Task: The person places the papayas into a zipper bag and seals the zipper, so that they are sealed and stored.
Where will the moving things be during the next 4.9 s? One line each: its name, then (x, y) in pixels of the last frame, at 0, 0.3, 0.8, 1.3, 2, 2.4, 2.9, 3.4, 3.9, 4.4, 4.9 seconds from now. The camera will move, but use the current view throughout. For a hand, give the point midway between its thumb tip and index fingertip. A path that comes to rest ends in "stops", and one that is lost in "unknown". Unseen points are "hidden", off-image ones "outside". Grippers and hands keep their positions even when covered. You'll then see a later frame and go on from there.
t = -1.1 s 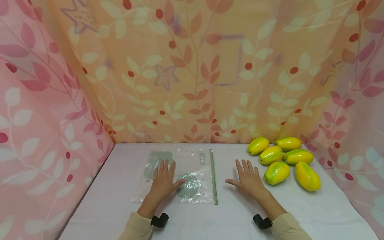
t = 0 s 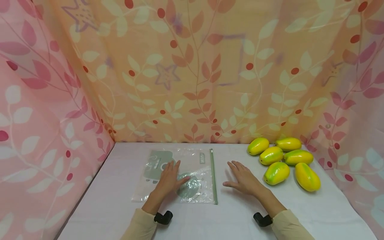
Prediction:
left hand: (183, 170) (185, 170) (193, 171) (201, 174) (209, 177) (210, 178) (211, 179) (213, 181) (214, 183) (212, 183) (210, 184)
right hand: (226, 174) (223, 176) (221, 179) (218, 182) (215, 184) stops

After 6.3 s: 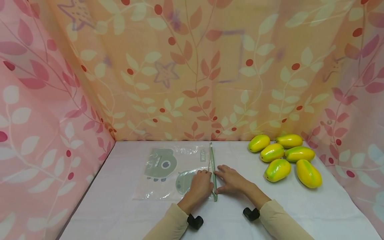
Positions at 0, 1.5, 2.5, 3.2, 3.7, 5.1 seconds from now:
right hand: (214, 183) (214, 183) (214, 183) (225, 179) (238, 167) (270, 167)

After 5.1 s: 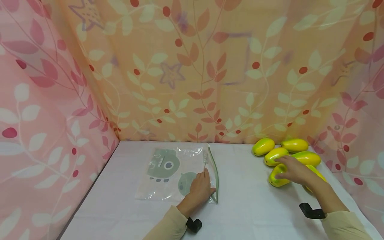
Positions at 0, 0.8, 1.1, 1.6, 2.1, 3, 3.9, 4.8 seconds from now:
yellow-green papaya: (281, 175) (281, 175) (280, 176) (278, 176) (279, 176) (278, 177) (272, 175) (255, 168)
right hand: (274, 171) (281, 176) (281, 177) (280, 177) (281, 177) (280, 178) (273, 174) (256, 168)

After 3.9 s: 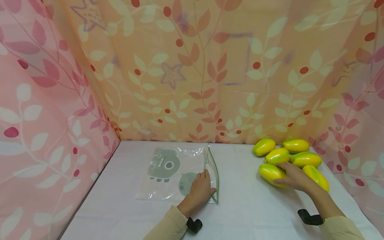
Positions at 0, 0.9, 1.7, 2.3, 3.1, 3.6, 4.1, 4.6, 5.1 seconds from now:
yellow-green papaya: (273, 175) (256, 169) (238, 165) (224, 164) (219, 166) (217, 164) (214, 162) (215, 162) (218, 164)
right hand: (274, 175) (256, 168) (238, 164) (224, 164) (218, 165) (215, 163) (213, 162) (214, 160) (218, 163)

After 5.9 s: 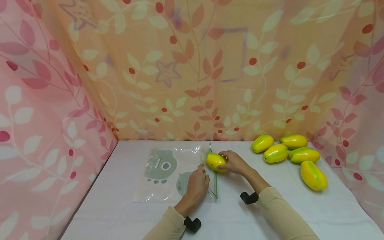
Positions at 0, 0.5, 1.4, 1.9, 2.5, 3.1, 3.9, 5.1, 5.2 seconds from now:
yellow-green papaya: (217, 162) (217, 163) (216, 162) (208, 159) (206, 161) (202, 160) (198, 160) stops
right hand: (217, 162) (218, 162) (215, 161) (209, 158) (210, 161) (207, 159) (218, 158) (246, 146) (249, 146)

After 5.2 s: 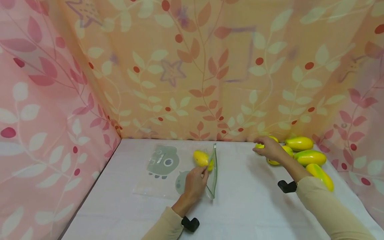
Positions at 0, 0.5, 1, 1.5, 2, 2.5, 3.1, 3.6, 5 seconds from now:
yellow-green papaya: (281, 155) (281, 155) (280, 155) (279, 156) (278, 156) (278, 156) (277, 157) (273, 159) (255, 162)
right hand: (253, 147) (265, 148) (277, 155) (280, 155) (280, 155) (279, 156) (277, 157) (274, 157) (254, 162)

